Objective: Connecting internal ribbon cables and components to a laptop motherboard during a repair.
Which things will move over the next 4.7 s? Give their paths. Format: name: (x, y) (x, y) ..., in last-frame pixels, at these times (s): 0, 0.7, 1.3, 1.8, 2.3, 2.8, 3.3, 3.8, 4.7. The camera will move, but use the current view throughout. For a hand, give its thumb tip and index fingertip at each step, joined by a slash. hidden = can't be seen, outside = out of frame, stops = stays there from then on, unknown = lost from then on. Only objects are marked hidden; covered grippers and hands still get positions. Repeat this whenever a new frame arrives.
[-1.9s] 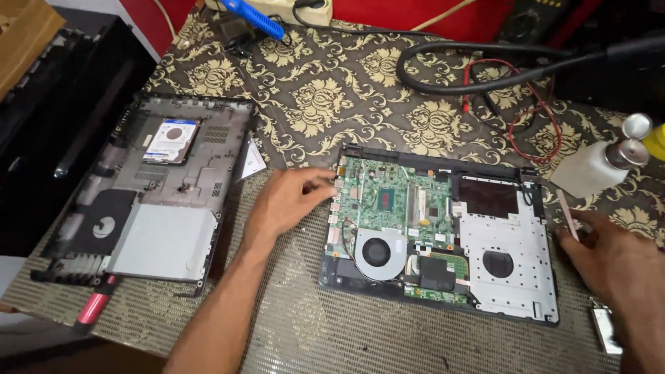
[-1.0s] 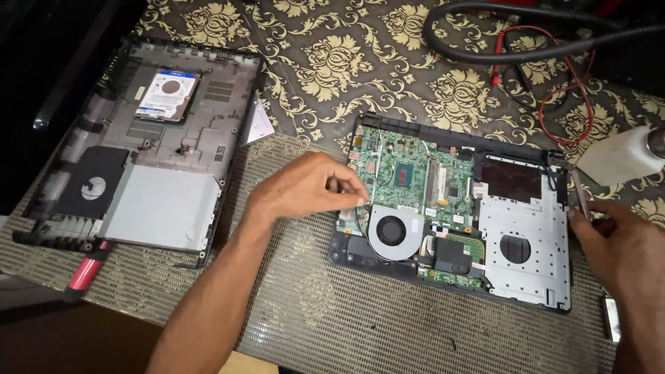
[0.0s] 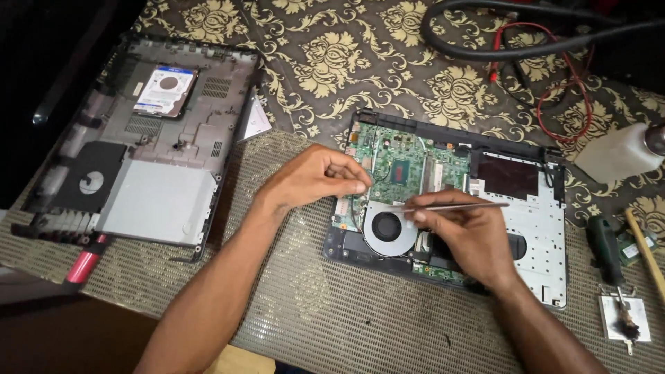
metal tweezers: (445, 207) (428, 195) (440, 184) (441, 186) (443, 190) (442, 189) (441, 191) (418, 192) (406, 192)
left hand: (362, 191)/(367, 184) (365, 191)/(368, 184) (362, 198)/(362, 184) (375, 208)/(375, 201) (368, 195)/(372, 190) (369, 196)/(373, 190) (372, 196)/(376, 191) (348, 181)/(342, 165) (348, 177)/(342, 164)
right hand: (411, 218)/(415, 201) (402, 206)/(401, 193) (414, 192)/(411, 183) (411, 193)/(410, 184) (412, 196)/(413, 183) (410, 195)/(410, 181) (408, 196)/(409, 184) (397, 208)/(394, 196) (387, 208)/(386, 200)

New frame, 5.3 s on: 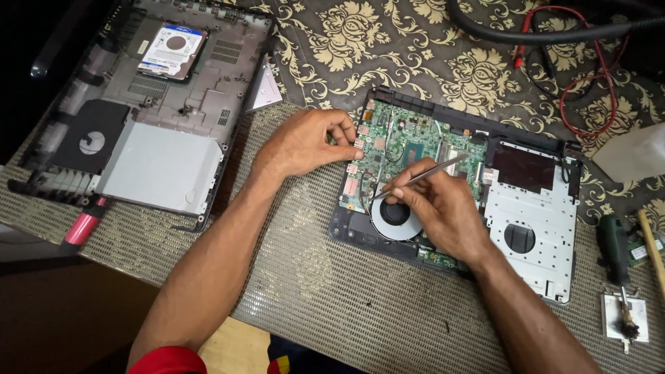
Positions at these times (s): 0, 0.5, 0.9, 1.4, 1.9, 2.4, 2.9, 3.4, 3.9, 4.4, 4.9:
metal tweezers: (421, 177) (417, 174) (421, 176) (497, 150) (542, 128) (497, 152) (479, 153) (470, 158) (399, 144) (390, 162) (418, 154)
left hand: (357, 157)/(352, 141) (356, 156)/(353, 141) (356, 156)/(353, 142) (356, 151)/(355, 138) (360, 167)/(367, 160) (364, 172)/(380, 163) (399, 97)/(401, 82) (393, 118)/(393, 87) (390, 118)/(390, 87) (382, 136)/(390, 86) (381, 136)/(390, 87)
right hand: (397, 191)/(396, 183) (397, 190)/(397, 181) (398, 192)/(399, 182) (477, 163)/(472, 144) (533, 158)/(517, 152) (489, 175)/(480, 168) (477, 176)/(468, 167) (472, 169)/(453, 153) (415, 148)/(384, 138) (404, 160)/(376, 144) (424, 164)/(400, 154)

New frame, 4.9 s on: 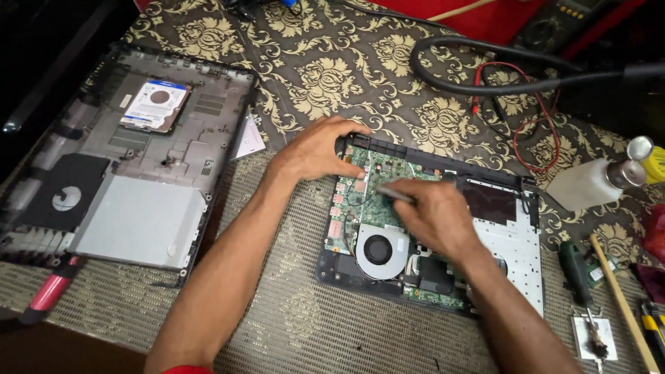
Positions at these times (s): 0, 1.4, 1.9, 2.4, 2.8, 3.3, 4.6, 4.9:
metal tweezers: (396, 194) (535, 358) stops
green-handled screwdriver: (579, 285) (580, 279) (528, 285) (468, 291) (411, 297) (408, 290) (425, 278) (470, 169)
left hand: (360, 179)/(366, 134) (351, 153)/(350, 133) (348, 153)/(351, 133) (344, 145)/(348, 126) (344, 207)/(347, 203) (352, 236)/(352, 222) (353, 227)/(358, 216) (354, 226)/(358, 215)
right hand: (402, 204)/(380, 195) (587, 301)/(610, 275) unknown

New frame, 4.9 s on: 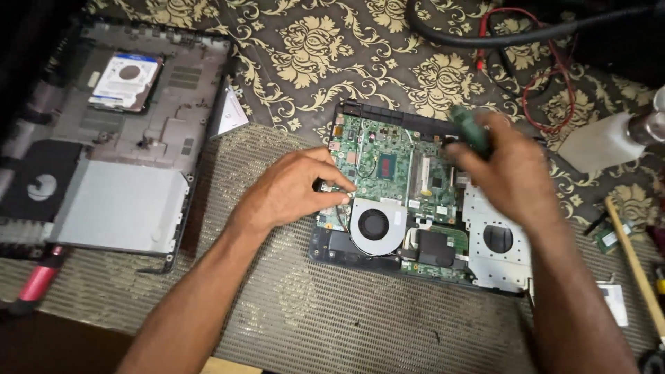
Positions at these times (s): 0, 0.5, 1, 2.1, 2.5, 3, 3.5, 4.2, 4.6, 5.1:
green-handled screwdriver: (473, 135) (568, 176) (571, 189) stops
thin black antenna wire: (369, 160) (369, 160) (369, 160) (368, 157) (369, 147) (368, 150) (373, 146) (371, 147) (372, 145) (361, 146)
left hand: (348, 203)/(352, 192) (343, 204)/(350, 192) (349, 191)/(353, 179) (360, 160)/(369, 137) (364, 167)/(363, 155) (367, 165)/(364, 155) (331, 137)/(330, 123) (335, 143)/(332, 124) stops
right hand: (452, 149)/(471, 119) (563, 184)/(579, 171) (418, 177)/(408, 165) (383, 162)/(380, 159) (385, 158)/(384, 156) (387, 158)/(384, 152) (394, 159)/(392, 155) (389, 163)/(389, 160) (392, 162)/(391, 159) (378, 160)/(377, 152)

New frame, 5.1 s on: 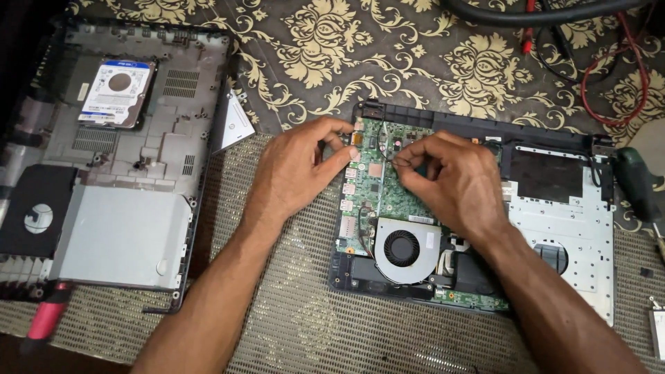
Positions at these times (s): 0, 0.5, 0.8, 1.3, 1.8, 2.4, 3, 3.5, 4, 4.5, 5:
thin black antenna wire: (382, 149) (380, 148) (380, 149) (380, 151) (381, 152) (380, 153) (381, 156) (379, 161) (382, 162) (379, 161) (382, 165)
left hand: (350, 158)/(349, 132) (350, 155)/(349, 132) (351, 156)/(349, 132) (363, 165)/(371, 160) (364, 165)/(374, 162) (365, 172)/(372, 163) (356, 155)/(365, 136) (363, 172)/(367, 159) (362, 172)/(367, 157) (363, 177)/(367, 165) (365, 171)/(373, 162)
right hand: (403, 169)/(402, 160) (404, 167)/(401, 159) (401, 167)/(401, 160) (400, 167)/(401, 160) (397, 165)/(401, 161) (395, 176)/(398, 166) (400, 197)/(387, 184) (388, 203)/(379, 194) (388, 208)/(377, 200) (415, 144)/(392, 139) (409, 155)/(388, 148)

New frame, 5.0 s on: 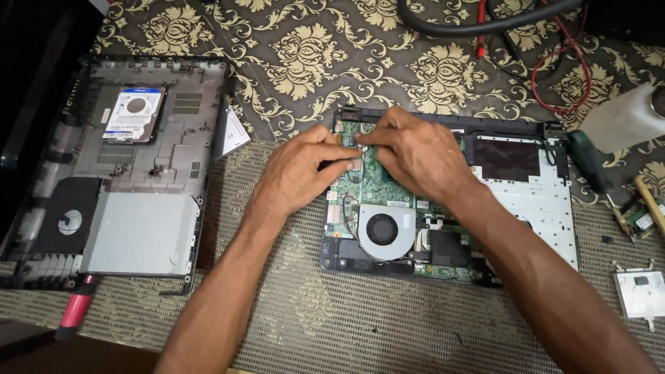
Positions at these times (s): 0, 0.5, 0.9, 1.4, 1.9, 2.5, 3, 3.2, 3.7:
left hand: (345, 165)/(352, 157) (346, 168)/(351, 156) (350, 178)/(352, 156) stops
right hand: (381, 148)/(363, 144) (382, 174)/(371, 175) (368, 188)/(367, 182) (366, 194)/(362, 187) (359, 200)/(358, 193) (372, 210)/(365, 211) (383, 249)/(371, 215) (465, 233)/(459, 199) (406, 305)/(401, 268)

